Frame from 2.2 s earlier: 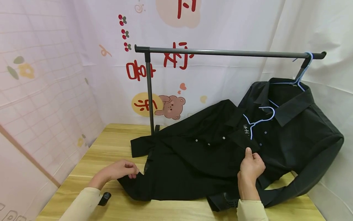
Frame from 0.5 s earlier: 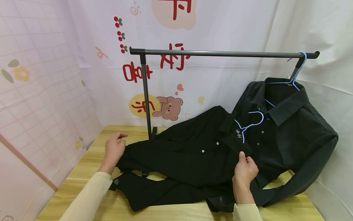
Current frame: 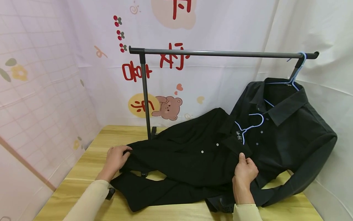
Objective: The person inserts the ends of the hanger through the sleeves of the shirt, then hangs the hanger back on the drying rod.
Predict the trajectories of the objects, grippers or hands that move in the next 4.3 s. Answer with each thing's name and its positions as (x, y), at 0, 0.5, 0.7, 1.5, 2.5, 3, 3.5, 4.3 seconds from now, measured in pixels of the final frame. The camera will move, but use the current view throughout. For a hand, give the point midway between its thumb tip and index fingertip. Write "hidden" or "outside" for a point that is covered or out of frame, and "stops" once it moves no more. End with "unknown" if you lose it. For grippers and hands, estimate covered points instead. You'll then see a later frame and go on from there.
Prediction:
left hand: (130, 152) (117, 180) (118, 171) (132, 150) (124, 148) (129, 156) unknown

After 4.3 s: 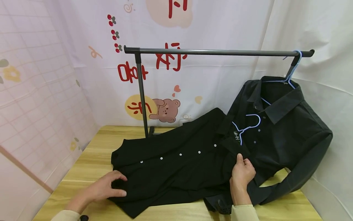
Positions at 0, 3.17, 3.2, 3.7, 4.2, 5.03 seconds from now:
black button-up shirt: (181, 163) (181, 168) (181, 168) (182, 168) (185, 168) (186, 168)
light blue hanger: (240, 132) (243, 134) (243, 134) (248, 133) stops
left hand: (125, 187) (102, 172) (105, 170) (131, 162) unknown

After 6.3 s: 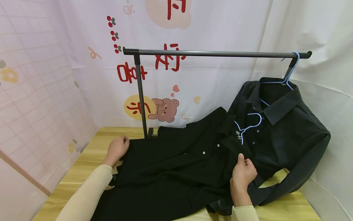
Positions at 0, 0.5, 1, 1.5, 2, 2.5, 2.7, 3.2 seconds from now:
light blue hanger: (242, 131) (242, 131) (241, 131) (241, 132) (239, 132) (233, 126) (229, 116) hidden
left hand: (128, 143) (126, 133) (149, 160) (140, 152) (142, 118) (144, 114) (144, 114) unknown
right hand: (241, 161) (240, 161) (240, 161) (240, 162) (239, 161) (236, 154) (236, 144) unknown

